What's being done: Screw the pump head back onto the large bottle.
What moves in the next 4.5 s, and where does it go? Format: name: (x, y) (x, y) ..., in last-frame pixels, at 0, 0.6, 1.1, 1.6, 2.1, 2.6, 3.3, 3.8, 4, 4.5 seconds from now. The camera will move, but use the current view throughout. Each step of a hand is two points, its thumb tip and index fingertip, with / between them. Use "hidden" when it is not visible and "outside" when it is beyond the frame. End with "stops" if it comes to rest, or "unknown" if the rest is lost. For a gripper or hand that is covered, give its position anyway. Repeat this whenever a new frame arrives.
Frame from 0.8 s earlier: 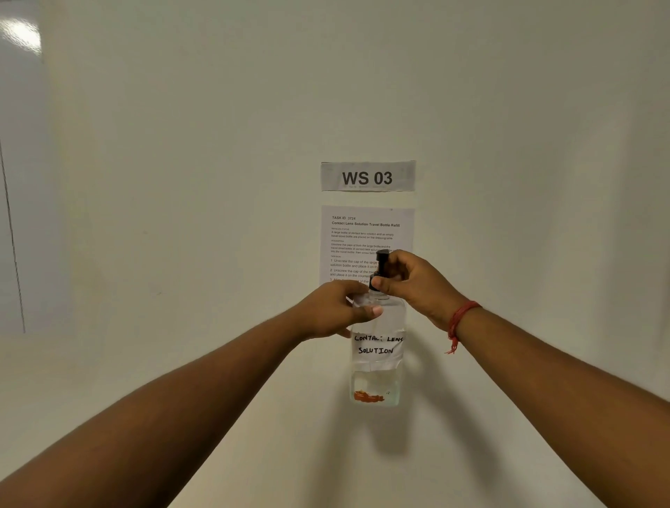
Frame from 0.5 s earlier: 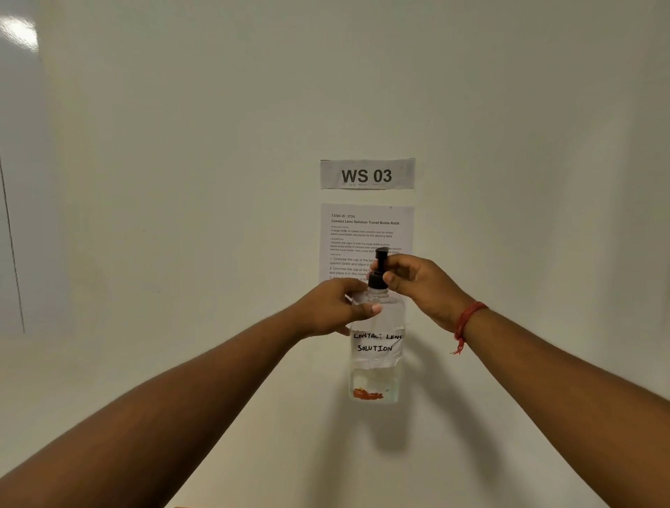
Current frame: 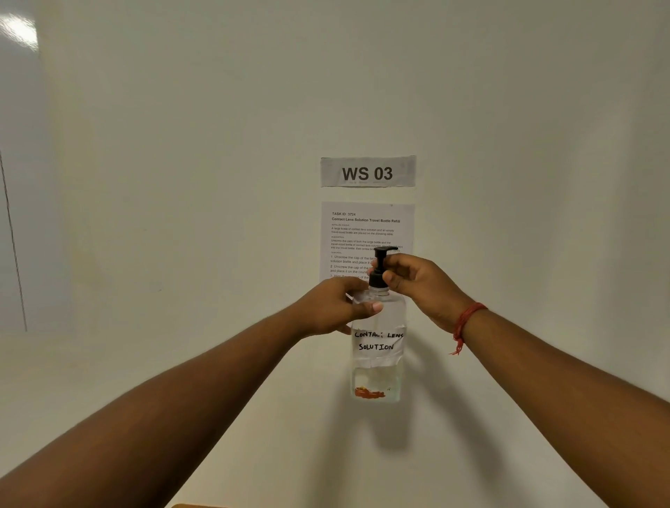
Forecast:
large clear labeled bottle: (377, 346) (377, 347) (377, 350) (378, 352) (379, 354) (371, 408) outside outside outside outside
black pump head: (381, 266) (380, 268) (379, 270) (382, 275) (381, 281) (374, 342) (366, 486) outside outside outside
left hand: (379, 302)/(370, 291) (378, 303)/(372, 293) (378, 307)/(372, 296) (381, 312)/(373, 298) (382, 318)/(373, 306) (373, 377)/(364, 357) outside/(360, 495) outside outside outside
right hand: (383, 274)/(374, 262) (380, 277)/(372, 263) (380, 280)/(373, 267) (378, 285)/(374, 274) (376, 292)/(374, 281) (371, 355)/(367, 348) (363, 500)/(364, 485) outside outside outside

